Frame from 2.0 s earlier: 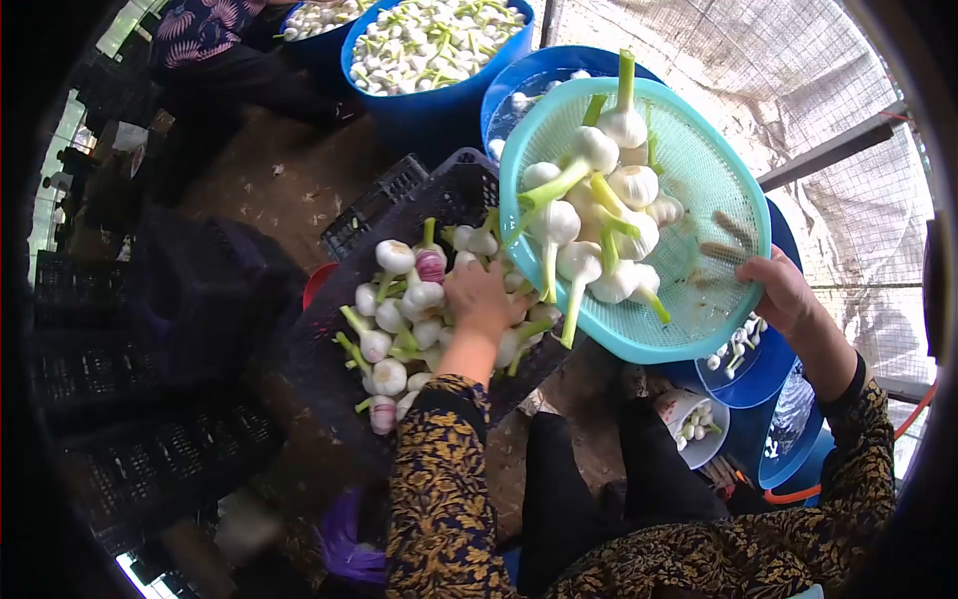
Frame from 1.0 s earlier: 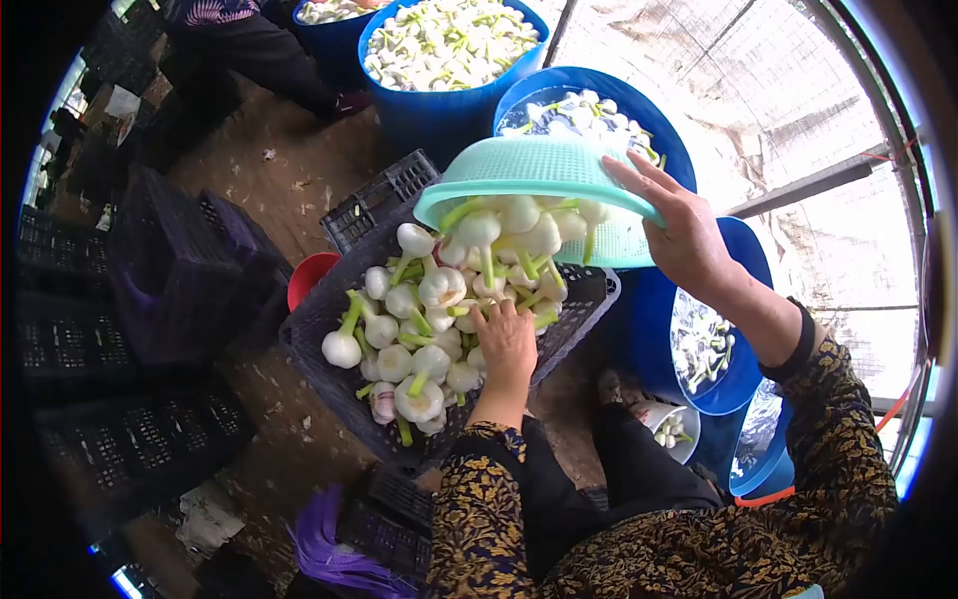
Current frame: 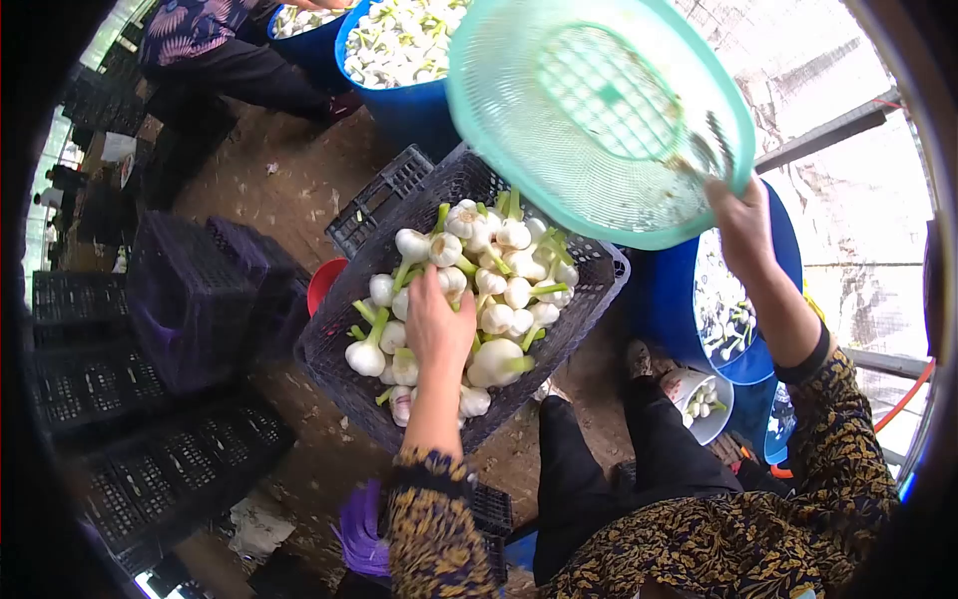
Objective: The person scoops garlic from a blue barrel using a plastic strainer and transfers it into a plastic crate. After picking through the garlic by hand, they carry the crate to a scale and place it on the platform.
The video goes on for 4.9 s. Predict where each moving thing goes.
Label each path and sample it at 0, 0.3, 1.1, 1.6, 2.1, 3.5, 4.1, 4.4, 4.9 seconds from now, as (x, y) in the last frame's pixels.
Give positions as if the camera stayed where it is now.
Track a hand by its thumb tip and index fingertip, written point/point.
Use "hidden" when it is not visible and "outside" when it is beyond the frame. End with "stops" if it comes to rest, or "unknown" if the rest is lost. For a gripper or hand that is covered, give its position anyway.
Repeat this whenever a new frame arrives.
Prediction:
mint green plastic strainer: (602, 112) (781, 192) (733, 283) (702, 267) (725, 282) (737, 279) (688, 227) (628, 211) (509, 203)
bunch of green-stemmed garlic: hidden hidden (701, 255) (695, 250) (721, 263) (707, 253) (646, 211) (564, 195) (470, 229)
left hand: (465, 294)/(427, 261) (427, 317)/(404, 302) (635, 292)/(609, 267) (607, 300)/(580, 278) (592, 303)/(563, 282) (462, 265)/(441, 247) (501, 347)/(468, 314) (456, 384)/(424, 358) (454, 379)/(412, 354)
right hand: (709, 183)/(698, 159) (813, 259)/(813, 245) (748, 311)/(754, 295) (723, 287)/(720, 277) (746, 318)/(743, 307) (800, 323)/(782, 286) (783, 271)/(758, 227) (741, 231)/(717, 196) (640, 199)/(586, 151)

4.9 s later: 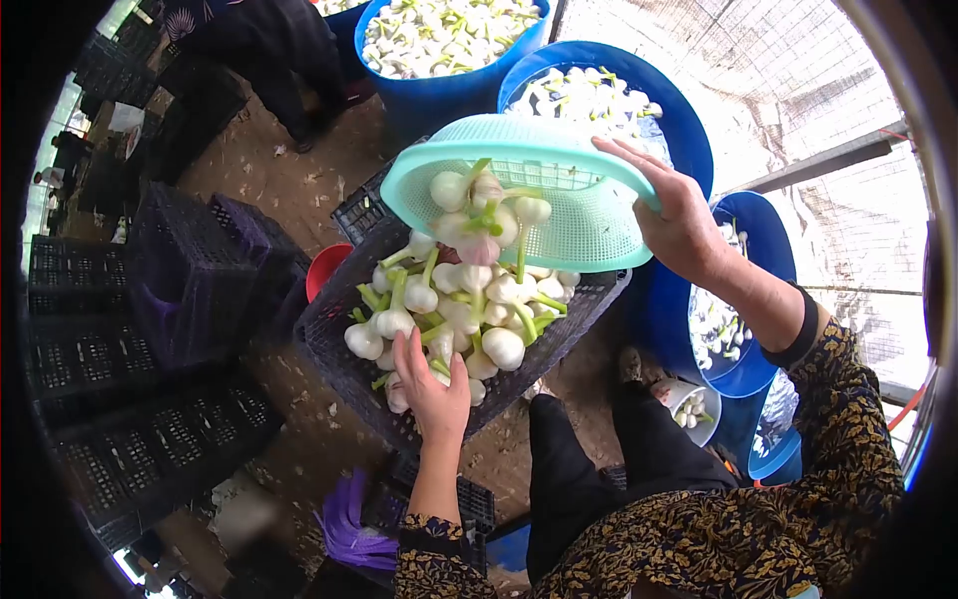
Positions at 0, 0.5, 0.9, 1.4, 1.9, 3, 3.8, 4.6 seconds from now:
mint green plastic strainer: (524, 187) (541, 162) (527, 112) (678, 101) (615, 131) (620, 137) (632, 131) (441, 195)
bunch of green-stemmed garlic: (482, 213) (499, 237) (498, 241) hidden hidden hidden hidden hidden
bunch of green-stemmed garlic: hidden hidden hidden hidden (582, 159) (597, 145) (614, 128) (463, 261)
left hand: (453, 358)/(414, 331) (447, 364)/(412, 333) (514, 333)/(498, 291) (494, 268)/(459, 227) (611, 319)/(582, 289) (608, 327)/(580, 294) (594, 328)/(569, 292) (431, 342)/(387, 337)
right hand: (644, 194)/(598, 144) (674, 197)/(630, 146) (663, 154)/(632, 92) (742, 141)/(740, 112) (652, 154)/(642, 130) (662, 170)/(652, 159) (723, 160)/(697, 129) (562, 172)/(488, 149)

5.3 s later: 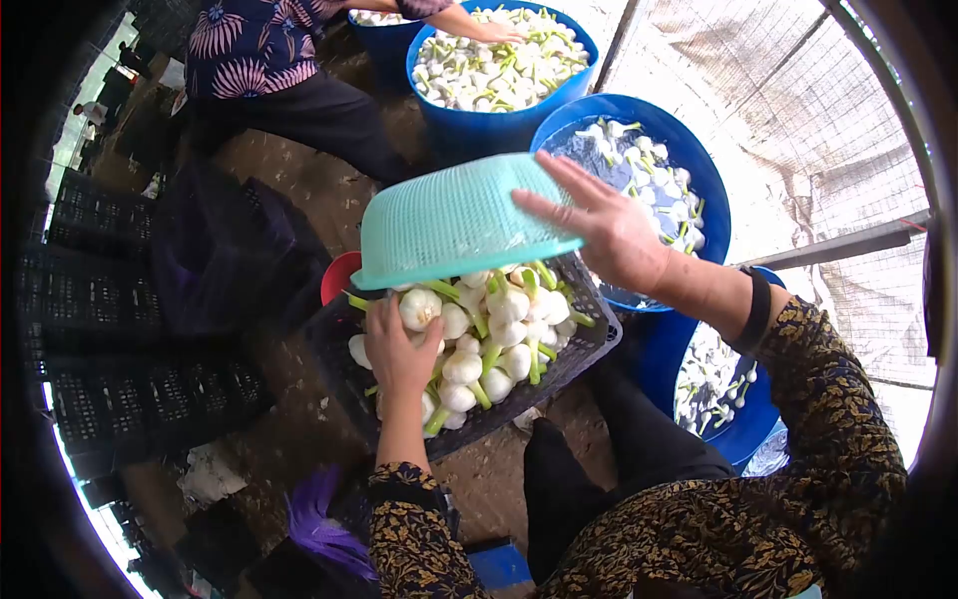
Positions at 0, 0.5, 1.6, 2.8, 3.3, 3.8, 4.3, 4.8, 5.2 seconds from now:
mint green plastic strainer: (469, 222) (499, 212) (569, 131) (578, 256) stops
white garlic bulb: hidden hidden hidden (464, 386) (468, 385) (465, 376) (455, 386) (433, 393) (451, 406)
left hand: (438, 322)/(391, 297) (359, 371)/(336, 350) (445, 350)/(423, 320) (448, 411)/(438, 398) (441, 408)/(433, 397) (439, 390)/(432, 382) (426, 404)/(421, 396) (402, 414)/(395, 401) (426, 423)/(415, 405)
right hand: (583, 216)/(516, 192) (627, 216)/(573, 188) (660, 183)/(650, 154) (476, 391)/(454, 370) (473, 381)/(458, 379) (470, 368)/(458, 369) (458, 379)/(447, 386) (442, 391)/(436, 402) (455, 403)/(445, 405)

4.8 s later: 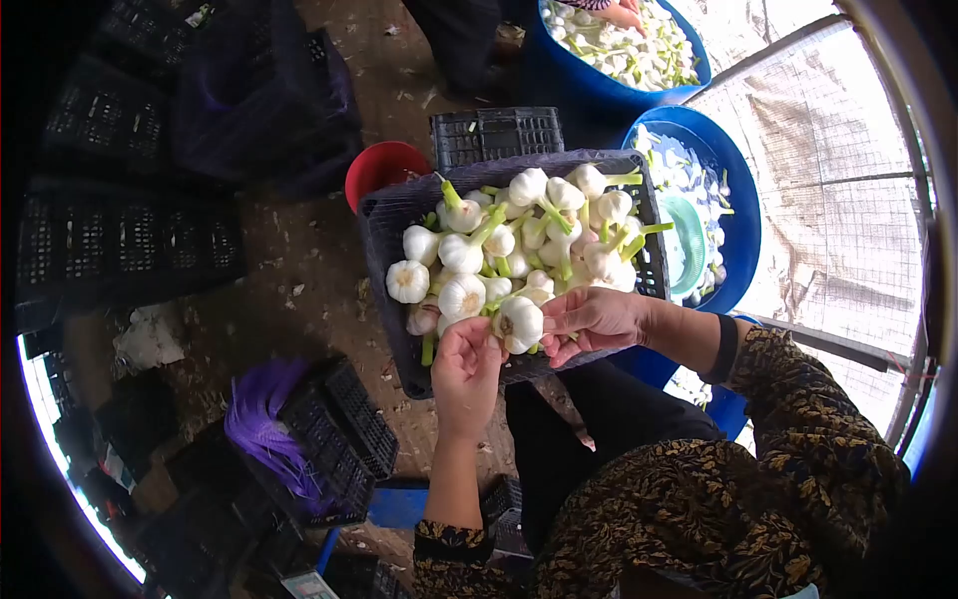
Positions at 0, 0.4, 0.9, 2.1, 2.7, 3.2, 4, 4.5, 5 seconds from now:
dark plastic crate with purple mesh lining: (509, 270) (509, 270) (509, 270) (509, 270) (509, 270) (509, 274) (528, 299) (507, 368) (501, 319)
white garlic bulb: (518, 322) (535, 341) (547, 359) (517, 327) (517, 327) hidden hidden hidden hidden
left hand: (496, 337)/(487, 320) (528, 355)/(513, 331) (539, 377)/(529, 343) (421, 350)/(390, 324) (464, 324)/(435, 286) (401, 334)/(367, 315) (424, 411)/(412, 407) (435, 479)/(417, 471) (393, 412)/(378, 405)
right hand: (547, 324)/(530, 334) (561, 341)/(535, 339) (574, 362)/(548, 353) (552, 329)/(537, 288) (617, 222)/(623, 188) (659, 243)/(679, 206) (640, 228)/(631, 215) (608, 279)/(600, 274) (632, 271)/(626, 264)

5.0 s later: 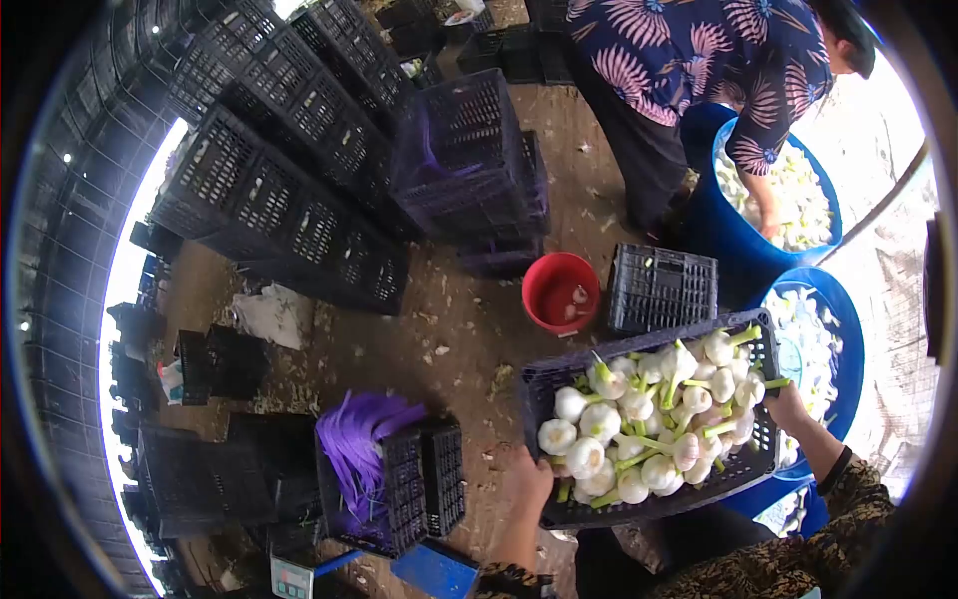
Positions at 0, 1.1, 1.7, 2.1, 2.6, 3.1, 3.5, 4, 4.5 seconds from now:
dark plastic crate with purple mesh lining: (653, 419) (642, 407) (624, 410) stops
left hand: (541, 459)/(528, 450) outside outside outside outside outside outside outside outside
right hand: (764, 396)/(760, 391) (753, 412)/(764, 392) (779, 390)/(798, 370) (500, 510)/(485, 491) (317, 587)/(314, 567) (301, 579)/(300, 568) (309, 578)/(303, 567) (479, 539)/(481, 518) (744, 453)/(760, 424)

